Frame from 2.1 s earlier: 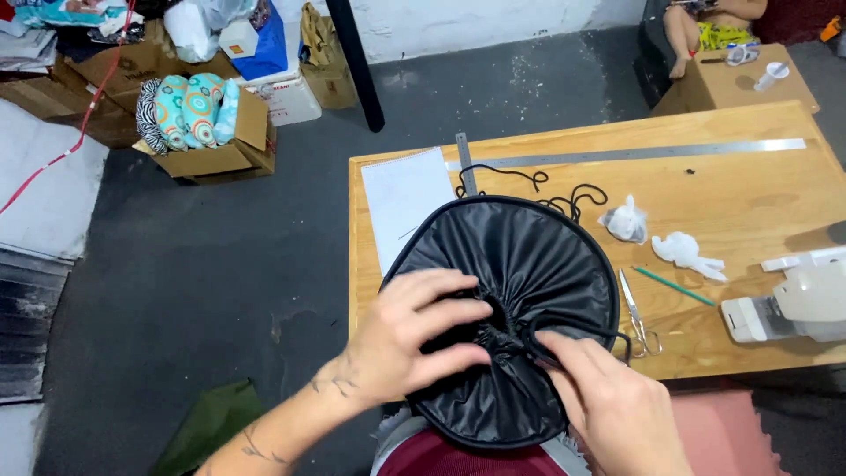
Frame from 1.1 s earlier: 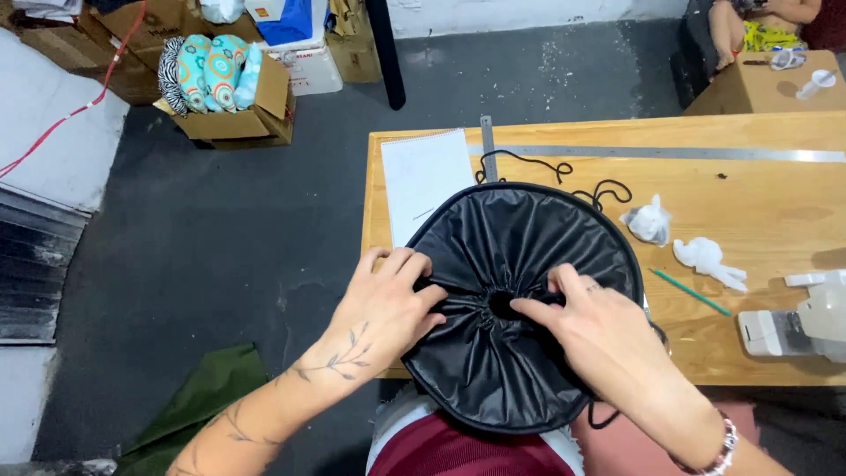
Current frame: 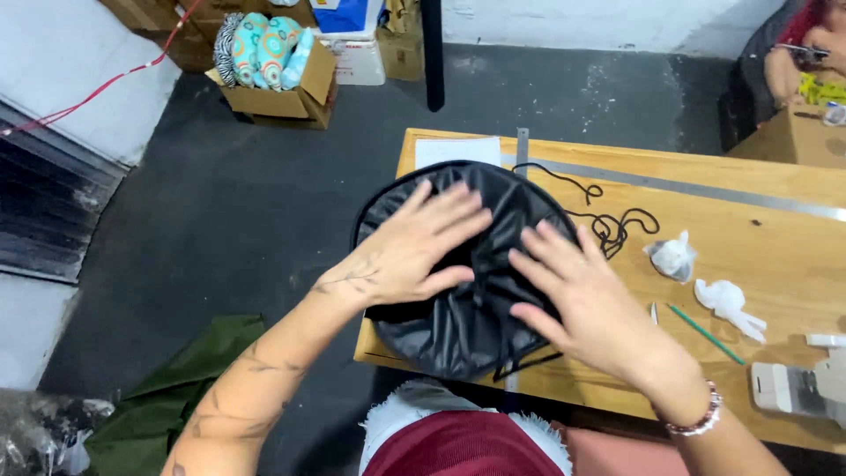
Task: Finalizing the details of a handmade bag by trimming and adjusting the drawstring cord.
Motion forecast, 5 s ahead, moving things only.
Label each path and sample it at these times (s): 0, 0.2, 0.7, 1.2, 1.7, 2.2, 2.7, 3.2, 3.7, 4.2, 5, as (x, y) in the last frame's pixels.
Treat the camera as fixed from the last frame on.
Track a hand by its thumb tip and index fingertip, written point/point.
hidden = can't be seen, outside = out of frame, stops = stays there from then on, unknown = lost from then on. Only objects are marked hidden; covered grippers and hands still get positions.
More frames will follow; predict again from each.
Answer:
large printed bag with black drawstring top: (473, 271) (467, 282) (461, 285) (459, 262) (452, 272) (464, 268) (459, 275) (468, 274) (474, 271) (472, 270) (466, 271)
left hand: (468, 275)/(482, 218) (463, 302)/(459, 260) (386, 290)/(382, 241) (367, 237)/(368, 214) (328, 282)/(331, 246) (452, 351)/(368, 249) (443, 367)/(403, 252) (447, 322)/(427, 248) (446, 283)/(438, 279) (438, 291)/(436, 279) (430, 298)/(427, 273)
right hand: (518, 311)/(515, 253) (511, 318)/(505, 260) (543, 355)/(527, 301) (489, 402)/(482, 377) (485, 399)/(464, 371) (466, 270)/(440, 204) (472, 316)/(440, 222) (467, 299)/(453, 256) (464, 287)/(463, 282) (461, 281)/(454, 271) (488, 272)/(473, 254)

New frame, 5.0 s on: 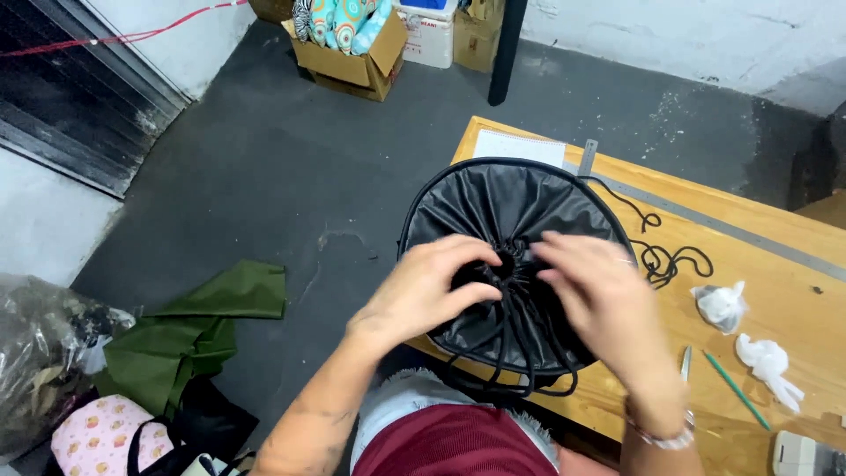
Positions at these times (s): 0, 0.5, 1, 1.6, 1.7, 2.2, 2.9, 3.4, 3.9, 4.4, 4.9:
left hand: (490, 288)/(492, 263) (437, 270)/(417, 214) (426, 255)/(421, 214) (411, 259)/(416, 220) (409, 255)/(414, 219) (403, 222)/(419, 197) (354, 248)/(364, 233) (410, 347)/(416, 364) outside outside outside
right hand: (551, 276)/(540, 254) (593, 293)/(618, 249) (515, 283)/(506, 277) (491, 272)/(533, 287) (488, 267)/(528, 281) (481, 242)/(528, 254) (774, 394)/(733, 363) (620, 459)/(619, 440) outside outside outside

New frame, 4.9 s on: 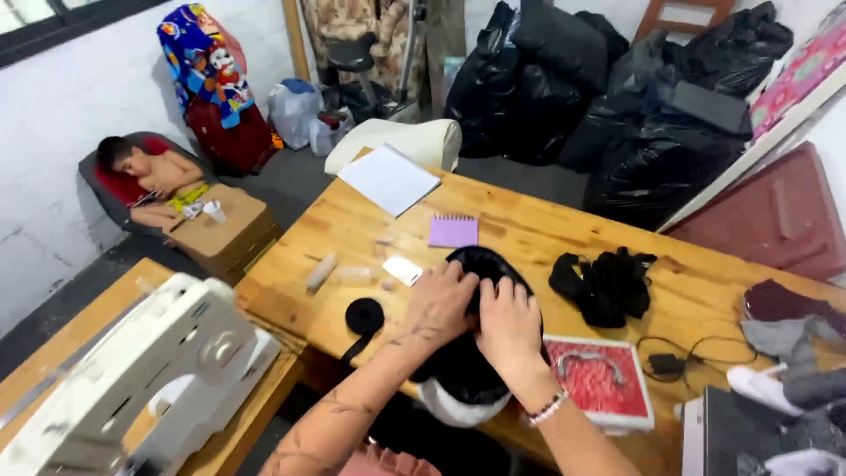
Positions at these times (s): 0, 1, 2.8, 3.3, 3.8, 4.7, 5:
smaller printed bag with black drawstring top: (469, 337) (460, 332) (442, 277) (450, 308) (448, 313) (458, 318) (464, 318)
left hand: (472, 310)/(470, 287) (389, 298)/(402, 305) (468, 293)/(457, 281) (478, 306)/(479, 280) (453, 343)/(421, 273) (458, 356)/(401, 284) (463, 345)/(417, 285)
right hand: (480, 327)/(487, 291) (520, 272)/(501, 278) unknown

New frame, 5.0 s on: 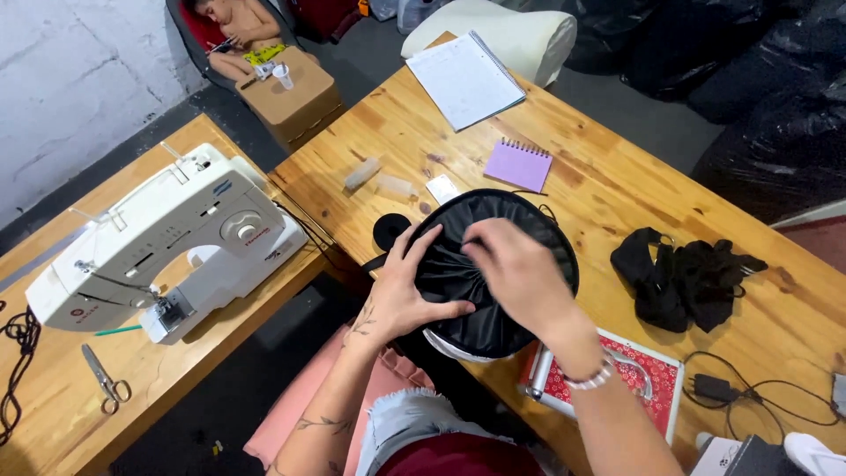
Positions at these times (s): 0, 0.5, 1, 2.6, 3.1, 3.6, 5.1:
smaller printed bag with black drawstring top: (489, 274) (493, 273) (490, 274) (455, 297) (301, 456) outside outside
left hand: (471, 312)/(442, 226) (467, 270)/(481, 271) (480, 260)/(472, 263) (401, 275)/(408, 272) outside outside outside
right hand: (470, 254)/(467, 247) (507, 321)/(496, 298) (457, 292)/(480, 285) (515, 280)/(514, 256) unknown

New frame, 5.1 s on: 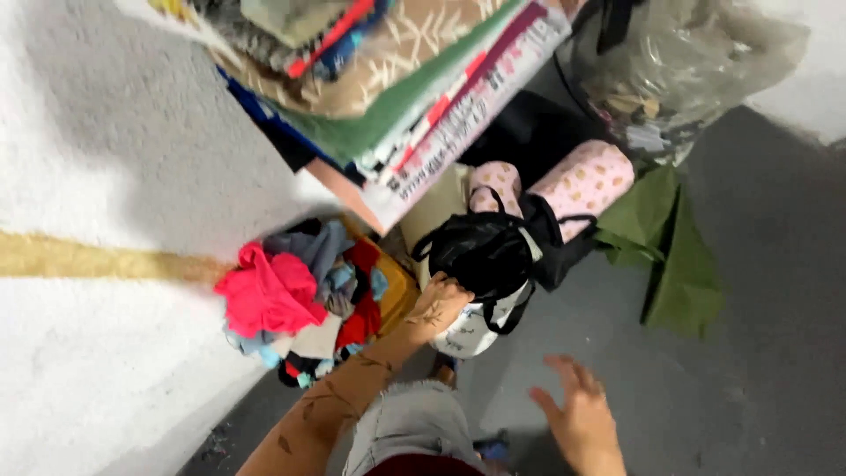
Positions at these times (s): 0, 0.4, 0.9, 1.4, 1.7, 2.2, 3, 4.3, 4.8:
smaller printed bag with black drawstring top: (476, 275) (463, 221) (431, 250) hidden hidden hidden hidden hidden hidden
left hand: (452, 304)/(460, 307) (429, 254)/(433, 252) (504, 367)/(509, 364) outside unknown
right hand: (537, 392)/(546, 364) (534, 370)/(542, 350) (596, 466)/(630, 454) unknown

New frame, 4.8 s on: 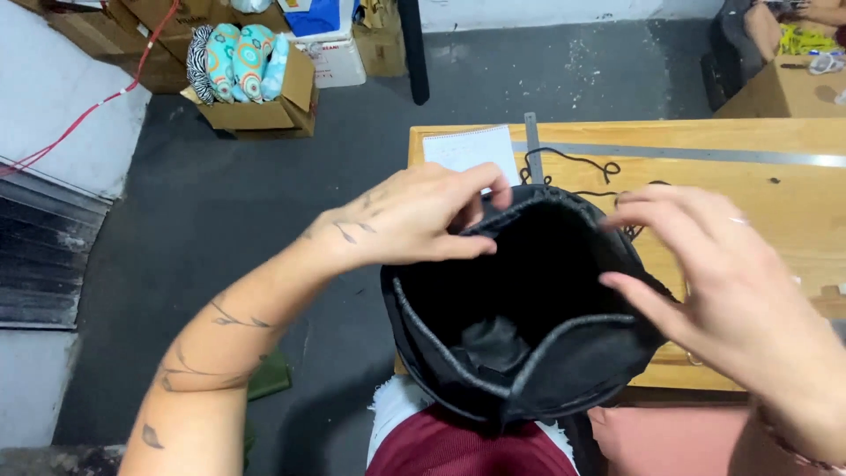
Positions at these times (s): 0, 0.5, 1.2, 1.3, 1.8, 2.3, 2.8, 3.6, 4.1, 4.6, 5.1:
large printed bag with black drawstring top: (526, 307) (512, 310) (516, 309) (517, 307) (520, 311) (520, 311) (528, 292) (532, 297) (523, 305) (527, 332) (522, 298)
left hand: (489, 248)/(490, 215) (493, 247)/(505, 234) (492, 229)/(508, 225) (487, 229)/(508, 223) (499, 241)/(517, 234) (494, 235)/(511, 236) (418, 219)/(441, 213) (357, 246)/(365, 236) (461, 210)/(449, 218) (429, 226)/(433, 240) (412, 199)/(417, 200)
right hand: (608, 282)/(610, 229) (518, 235)/(509, 225) (521, 222)/(509, 215) (527, 225)/(515, 212) (516, 234)/(516, 228) (521, 237)/(510, 229) (669, 263)/(613, 210) (717, 311)/(703, 242) (633, 236)/(604, 218) (668, 252)/(661, 230) (672, 241)/(674, 239)

